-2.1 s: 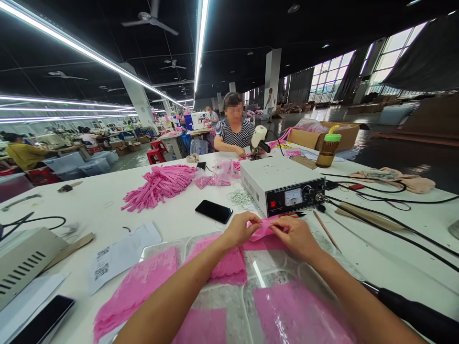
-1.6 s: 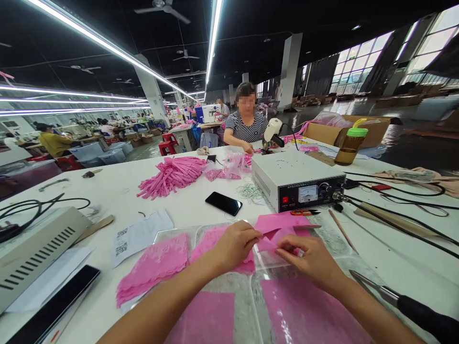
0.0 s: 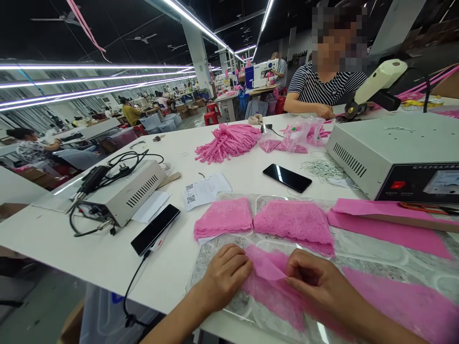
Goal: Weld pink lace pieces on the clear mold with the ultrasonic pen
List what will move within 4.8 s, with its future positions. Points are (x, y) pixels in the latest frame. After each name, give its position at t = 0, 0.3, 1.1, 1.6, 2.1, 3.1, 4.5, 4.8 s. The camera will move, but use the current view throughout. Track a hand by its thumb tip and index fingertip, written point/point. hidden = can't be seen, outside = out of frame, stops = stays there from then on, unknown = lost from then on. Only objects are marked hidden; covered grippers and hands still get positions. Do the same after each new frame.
sheer pink mesh fabric piece: (273, 278) (278, 283) (440, 304) outside outside outside outside outside
left hand: (246, 268)/(256, 268) (240, 261)/(250, 264) (419, 307)/(361, 253) (438, 286)/(385, 260) (415, 309)/(447, 271) (421, 278)/(405, 278) (412, 301)/(431, 322) (423, 303)/(432, 316)
right hand: (283, 275)/(297, 286) (291, 269)/(303, 280) (428, 251)/(424, 267) (428, 319)/(435, 285) (435, 280)/(440, 312) (443, 278)/(416, 286) outside outside

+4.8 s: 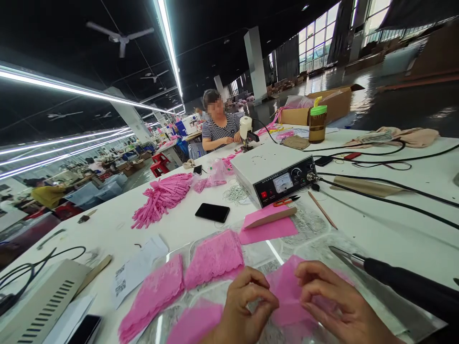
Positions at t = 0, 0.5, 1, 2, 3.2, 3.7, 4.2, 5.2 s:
sheer pink mesh fabric piece: (289, 301) (286, 299) (286, 271) (297, 281) (306, 282) (308, 291) (306, 293) (310, 295)
left hand: (274, 298)/(280, 306) (272, 283)/(266, 290) (274, 242)/(270, 245) (271, 287)/(275, 295) (277, 307)/(290, 302) (278, 307)/(296, 298) (275, 308)/(286, 309) (287, 321)/(305, 306)
right hand: (304, 298)/(305, 308) (294, 279)/(304, 295) (295, 242)/(301, 253) (304, 309)/(291, 318) (339, 259)/(340, 271) (355, 286)/(372, 307) (358, 301)/(363, 305) (364, 304)/(358, 303)

